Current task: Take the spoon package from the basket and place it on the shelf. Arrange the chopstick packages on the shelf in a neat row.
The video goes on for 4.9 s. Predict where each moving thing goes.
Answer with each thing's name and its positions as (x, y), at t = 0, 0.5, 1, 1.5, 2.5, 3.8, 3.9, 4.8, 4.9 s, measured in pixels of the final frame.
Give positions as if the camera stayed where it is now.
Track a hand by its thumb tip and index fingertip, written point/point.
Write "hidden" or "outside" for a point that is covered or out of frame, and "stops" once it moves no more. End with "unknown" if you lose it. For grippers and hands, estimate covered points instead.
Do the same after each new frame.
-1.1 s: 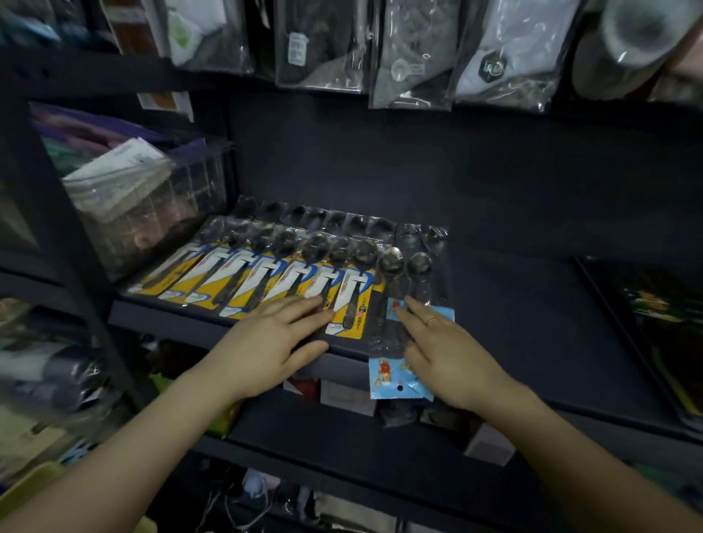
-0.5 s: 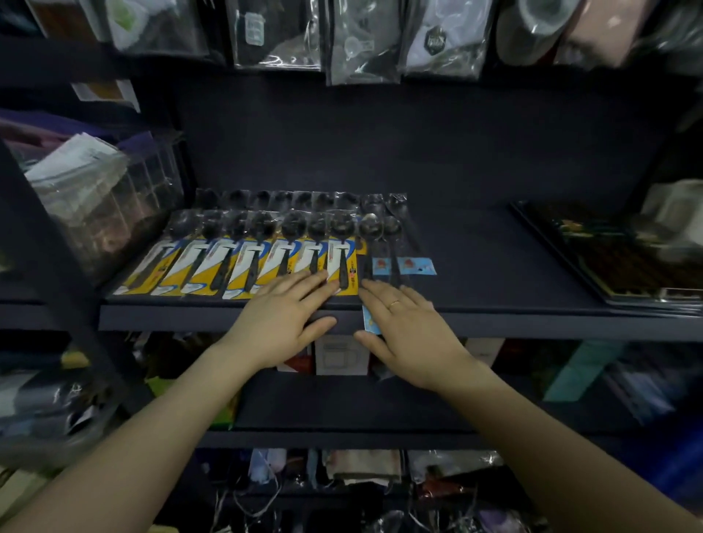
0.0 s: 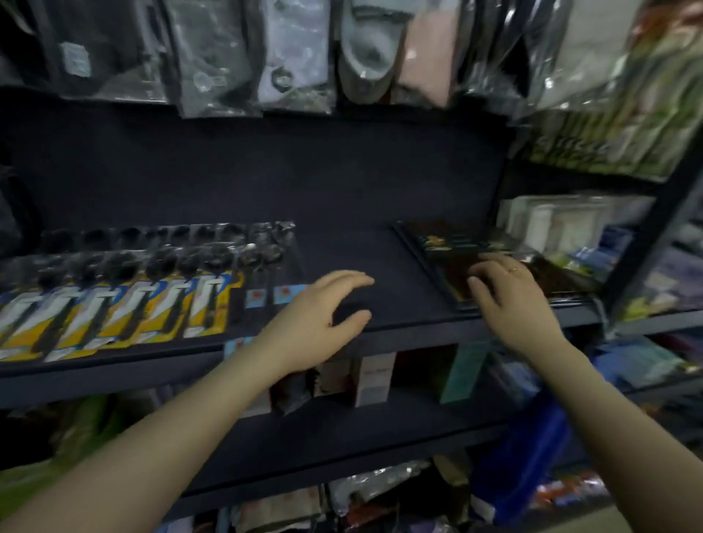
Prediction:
brown chopstick pack with green label: (527, 264) (527, 264) (519, 268) (496, 248) (478, 307) (474, 189) (466, 190) stops
stack of brown chopstick packs: (456, 264) (451, 265) (455, 269) (446, 271) (448, 316) (440, 180) hidden hidden hidden
left hand: (370, 309)/(377, 274) (463, 254)/(426, 241) (464, 270)/(440, 248) (451, 265)/(423, 255) (512, 303)/(446, 284) (496, 227)/(457, 172) (498, 217)/(454, 159) (507, 237)/(463, 172) (506, 234)/(465, 173)
right hand: (466, 279)/(468, 279) (482, 279)/(490, 282) (533, 334)/(518, 273) (523, 271)/(502, 253) (524, 287)/(512, 295) (504, 212)/(502, 188) (506, 205)/(505, 178) (505, 189)/(517, 154) (513, 183)/(526, 145)

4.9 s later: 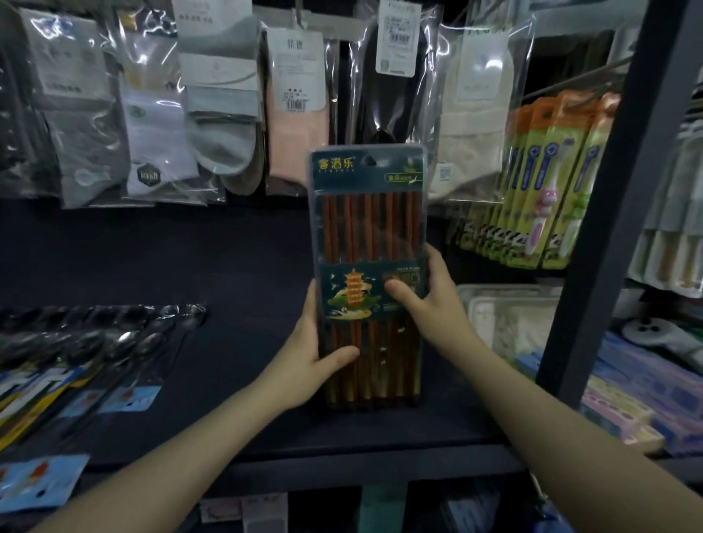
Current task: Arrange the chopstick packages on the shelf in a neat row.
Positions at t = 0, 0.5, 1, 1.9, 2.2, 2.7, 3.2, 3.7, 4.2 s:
brown chopstick pack with green label: (370, 279) (400, 304) (412, 357) (429, 360) (431, 359) (430, 343) stops
left hand: (367, 344)/(325, 269) (390, 349)/(366, 293) (401, 350)/(395, 374) (425, 343)/(414, 333) (431, 341)/(420, 331) (263, 370)/(273, 357) outside outside outside
right hand: (381, 282)/(406, 238) (410, 310)/(414, 286) (423, 332)/(417, 349) (448, 435)/(429, 353) (454, 435)/(430, 349) (280, 422)/(296, 411) outside/(8, 408) outside outside

